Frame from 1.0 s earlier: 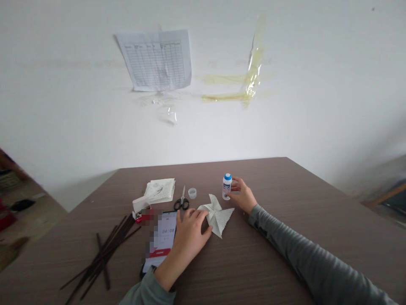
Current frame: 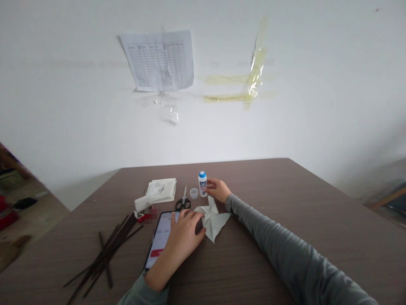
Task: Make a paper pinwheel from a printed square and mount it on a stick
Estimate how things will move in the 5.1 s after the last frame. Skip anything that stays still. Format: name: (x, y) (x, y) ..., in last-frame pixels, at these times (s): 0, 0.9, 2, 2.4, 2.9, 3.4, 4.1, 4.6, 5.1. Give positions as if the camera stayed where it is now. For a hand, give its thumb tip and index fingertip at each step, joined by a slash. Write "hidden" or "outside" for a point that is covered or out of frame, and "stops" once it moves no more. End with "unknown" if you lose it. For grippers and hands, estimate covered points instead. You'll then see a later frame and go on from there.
left hand: (198, 229)/(206, 219) (207, 227)/(212, 217) (208, 227)/(213, 216) (206, 228)/(213, 216) (206, 228)/(212, 215) (208, 227)/(212, 219) (210, 226)/(215, 212) (210, 227)/(218, 215) (211, 227)/(217, 215)
right hand: (200, 192)/(200, 183) (224, 218)/(219, 218) (221, 229)/(218, 222) (219, 230)/(218, 220) (230, 219)/(220, 221) (225, 216)/(218, 215) (224, 214)/(220, 218) stops

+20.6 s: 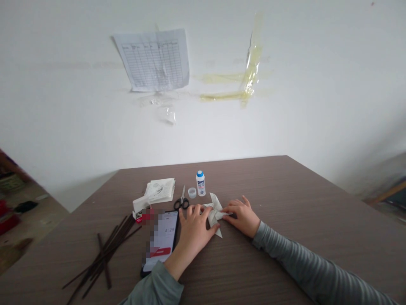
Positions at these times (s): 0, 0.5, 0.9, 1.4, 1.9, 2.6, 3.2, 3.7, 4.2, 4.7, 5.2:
left hand: (213, 224)/(213, 210) (212, 225)/(214, 212) (212, 225)/(213, 211) (212, 225)/(214, 213) (212, 225)/(216, 212) (212, 225)/(216, 214) (212, 225)/(215, 216) (213, 226)/(214, 216) (211, 228)/(214, 214) (209, 225)/(211, 210) (203, 222)/(206, 211)

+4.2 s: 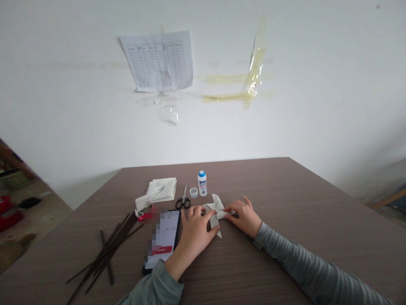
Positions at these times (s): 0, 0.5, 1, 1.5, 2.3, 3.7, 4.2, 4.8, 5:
left hand: (213, 227)/(216, 213) (211, 224)/(213, 209) (205, 221)/(208, 210) (176, 208)/(180, 206) (143, 206)/(149, 215) (144, 206)/(148, 216) (144, 204)/(149, 214) (142, 204)/(147, 210) (142, 203)/(146, 210)
right hand: (224, 215)/(222, 215) (225, 213)/(222, 213) (227, 211)/(222, 210) (228, 211)/(223, 210) stops

